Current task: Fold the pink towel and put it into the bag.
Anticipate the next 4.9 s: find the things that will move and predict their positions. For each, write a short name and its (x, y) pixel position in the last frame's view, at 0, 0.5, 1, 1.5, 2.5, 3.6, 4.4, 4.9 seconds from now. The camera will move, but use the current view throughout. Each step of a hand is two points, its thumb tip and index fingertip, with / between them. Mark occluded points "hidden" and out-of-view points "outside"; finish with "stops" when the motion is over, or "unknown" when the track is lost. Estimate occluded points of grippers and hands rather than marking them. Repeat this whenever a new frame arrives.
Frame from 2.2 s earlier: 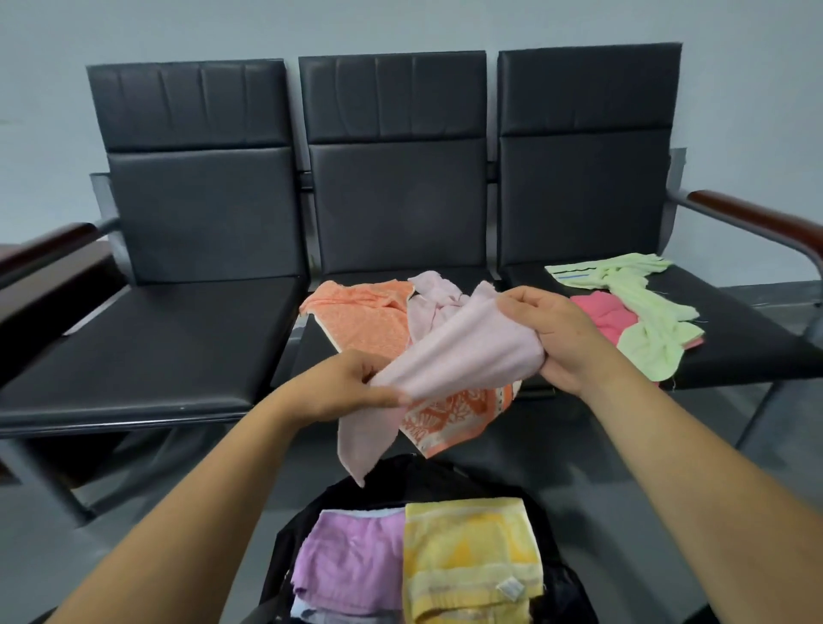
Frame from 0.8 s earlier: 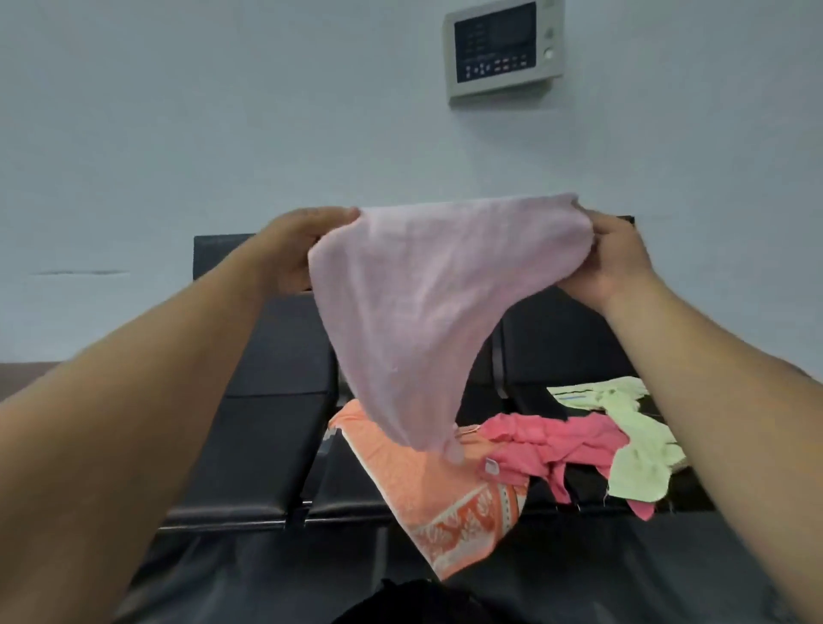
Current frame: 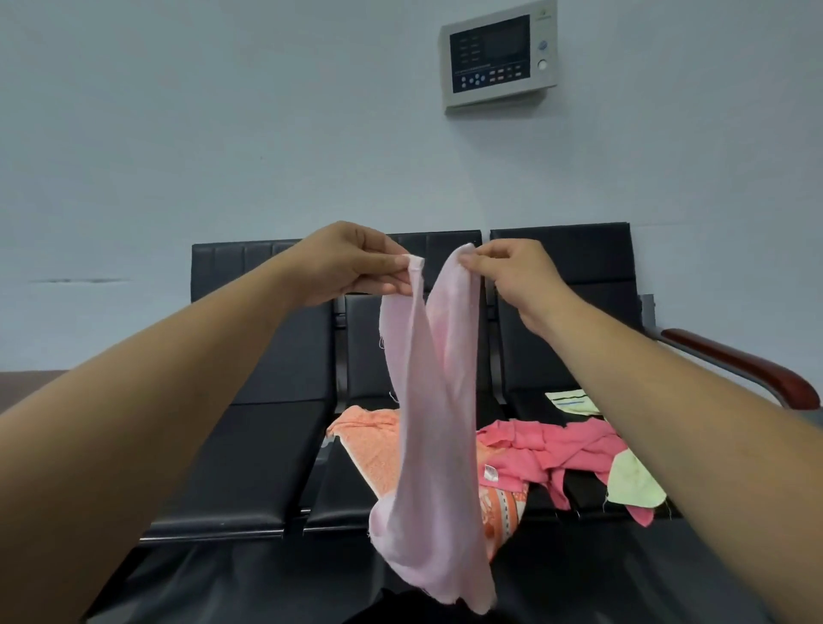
light pink towel: (435, 437) (445, 370) (463, 380) (454, 393) (428, 443) (420, 465) (430, 498) (418, 480)
left hand: (403, 264)/(413, 268) (425, 141)/(425, 148) (431, 276)/(419, 286) (407, 256)/(390, 266) (413, 299)/(419, 302) (390, 338)/(398, 338) (402, 435)/(417, 431) (401, 416)/(411, 402)
right hand: (463, 254)/(460, 260) (477, 169)/(468, 168) (476, 236)/(481, 242) (514, 255)/(511, 257) (432, 324)/(424, 321) (425, 400)/(416, 407) (443, 415)/(438, 418) (429, 441)/(421, 439)

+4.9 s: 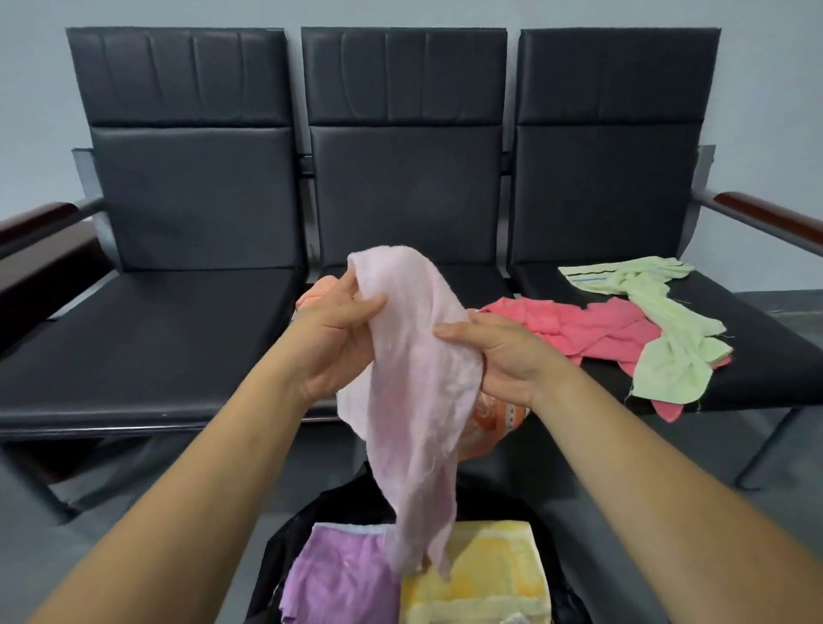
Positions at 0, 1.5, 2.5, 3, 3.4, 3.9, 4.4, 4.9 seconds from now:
light pink towel: (411, 386) (425, 386) (431, 389) (410, 449) (415, 411) (398, 410) (435, 417) (421, 402)
left hand: (388, 298)/(403, 277) (359, 305)/(377, 309) (385, 348)/(393, 301) (380, 377)/(396, 363) (379, 345)/(387, 340) (382, 357)/(382, 321) (402, 359)/(386, 342) (387, 343)/(385, 334)
right hand: (430, 334)/(416, 329) (480, 298)/(469, 298) (490, 294)/(483, 288) (445, 376)/(453, 348) (454, 352)/(461, 337) (428, 381)/(411, 392) (458, 339)/(450, 340) (437, 361)/(428, 365)

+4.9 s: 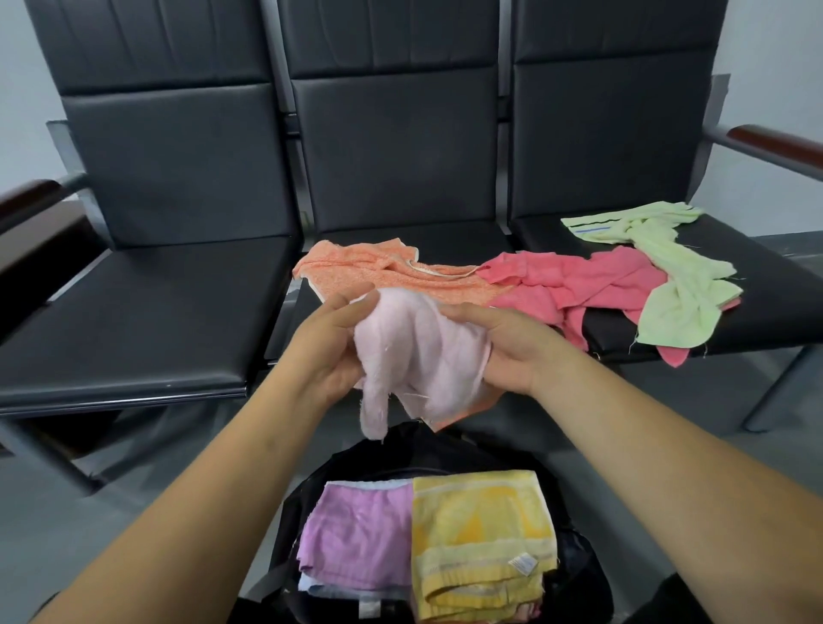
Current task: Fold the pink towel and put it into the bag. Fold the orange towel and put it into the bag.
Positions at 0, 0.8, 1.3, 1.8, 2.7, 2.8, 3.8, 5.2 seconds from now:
light pink towel: (418, 354) (395, 432) (361, 526) (366, 536) (355, 553) (358, 560) (363, 547) (363, 547)
orange patterned towel: (392, 274) (392, 274) (392, 274) (392, 274) (392, 274) (392, 274) (392, 274) (384, 318)
left hand: (381, 297)/(379, 289) (343, 375)/(354, 377) (314, 477)/(323, 477) (350, 504)/(329, 506) (390, 562)/(411, 519) (383, 565)/(404, 522) (411, 506)/(412, 477) (297, 287)/(306, 295)
right hand: (433, 314)/(425, 320) (445, 409)/(447, 378) (399, 470)/(413, 459) (410, 496)/(418, 485) (443, 428)/(450, 436) (443, 476)/(444, 442) (461, 503)/(476, 490) (479, 344)/(491, 292)

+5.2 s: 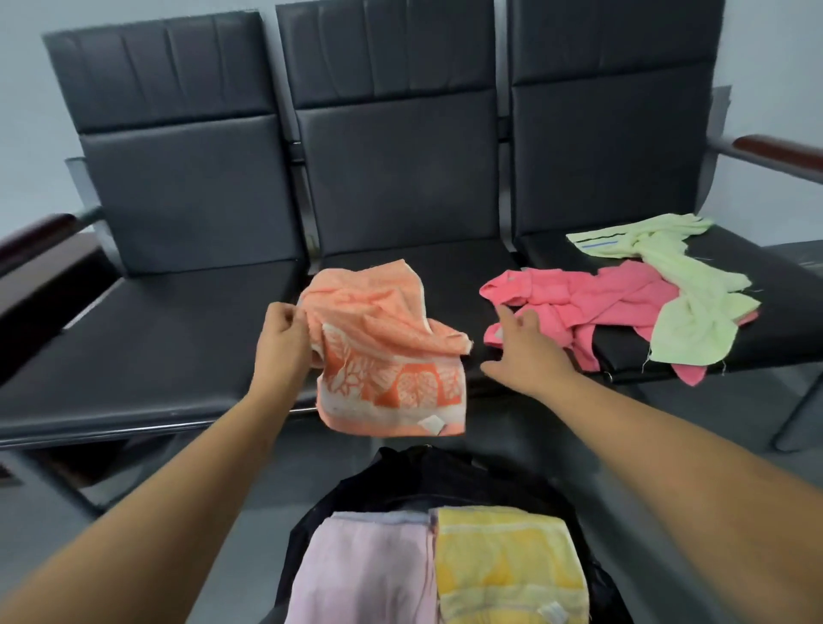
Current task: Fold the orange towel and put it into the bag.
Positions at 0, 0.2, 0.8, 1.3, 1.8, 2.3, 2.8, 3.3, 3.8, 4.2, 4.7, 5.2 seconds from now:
orange patterned towel: (382, 345) (373, 344) (438, 314) (410, 249) (438, 281) (435, 293) (476, 329) (440, 355) (482, 335) (476, 341) (472, 343) (467, 316)
left hand: (298, 313)/(307, 321) (329, 251)/(334, 266) (376, 53)/(394, 33) outside outside outside outside/(354, 16) (415, 3)/(402, 53) (393, 111)/(401, 110) (442, 138)/(446, 115) (420, 155)/(420, 148) (352, 23)/(326, 55)
right hand: (484, 366)/(495, 312) (354, 360)/(354, 303) (376, 56)/(341, 118) outside outside outside outside (427, 63)/(432, 101) (500, 61)/(500, 81) (477, 73)/(479, 81) (494, 103)/(497, 109) (545, 60)/(554, 56)

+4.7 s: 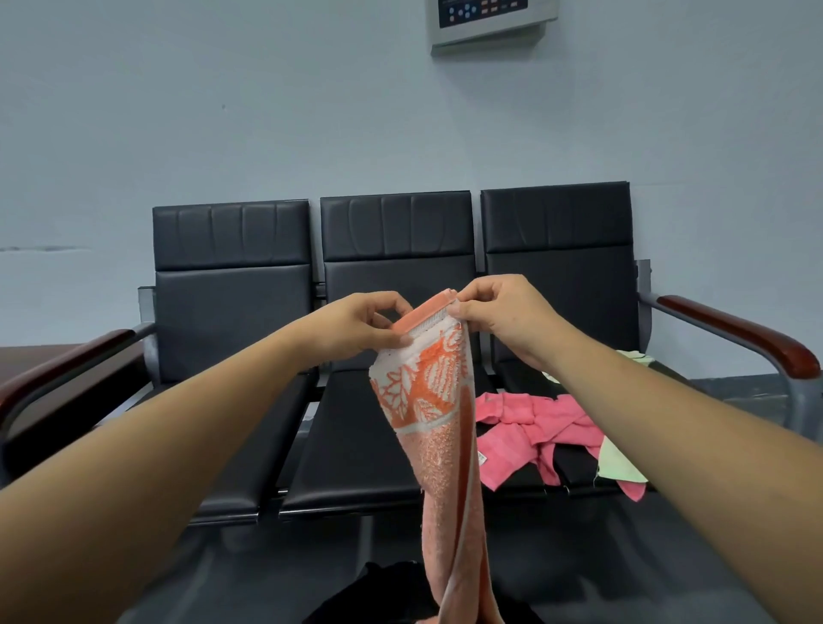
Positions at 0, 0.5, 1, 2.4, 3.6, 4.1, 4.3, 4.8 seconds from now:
orange patterned towel: (444, 450) (441, 429) (416, 415) (420, 455) (398, 473) (403, 442) (401, 449) (407, 449)
left hand: (410, 337)/(410, 331) (378, 271)/(363, 282) (378, 254)/(369, 251) (378, 360)/(408, 364) (371, 402)/(371, 371) (369, 395)/(382, 378) (362, 393)/(375, 379) (360, 382)/(363, 376)
right hand: (451, 311)/(451, 315) (480, 286)/(482, 287) (479, 264)/(472, 259) (461, 343)/(443, 363) (438, 396)/(424, 392) (450, 372)/(434, 374) (448, 388)/(438, 381) (456, 372)/(451, 369)

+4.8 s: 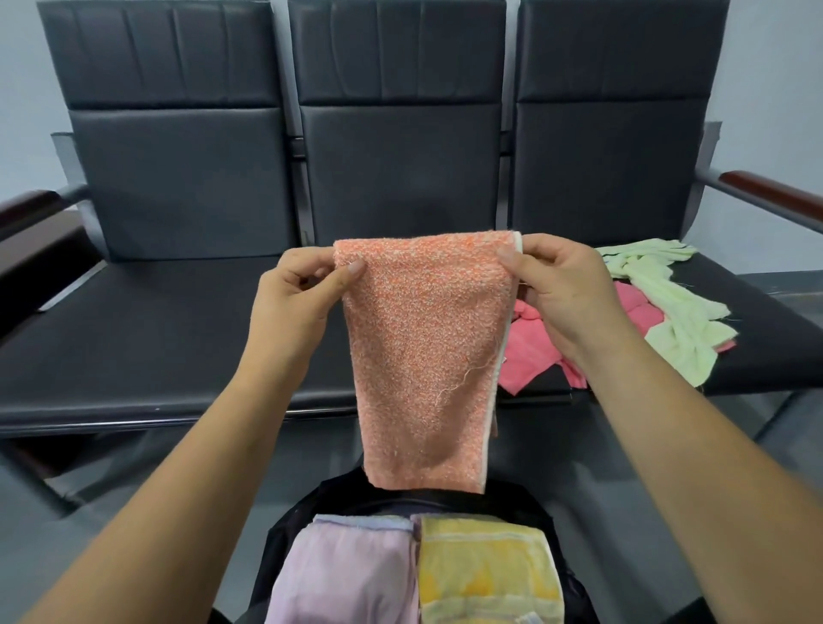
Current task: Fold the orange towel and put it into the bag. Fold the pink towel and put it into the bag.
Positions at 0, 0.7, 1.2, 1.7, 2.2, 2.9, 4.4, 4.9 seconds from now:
orange patterned towel: (424, 358) (432, 422) (432, 361) (433, 379) (458, 387) (447, 388) (472, 573) (472, 573)
left hand: (357, 263)/(362, 254) (383, 294)/(375, 291) (374, 295)/(373, 296) (400, 333)/(400, 317) (398, 365)/(404, 339) (417, 363)/(405, 362) (451, 404)/(450, 398) (538, 355)/(529, 326)
right hand: (498, 254)/(490, 250) (460, 298)/(459, 293) (448, 324)/(457, 312) (471, 326)/(466, 288) (481, 323)/(478, 303) (501, 357)/(505, 349) (546, 391)/(550, 396) (614, 350)/(630, 333)

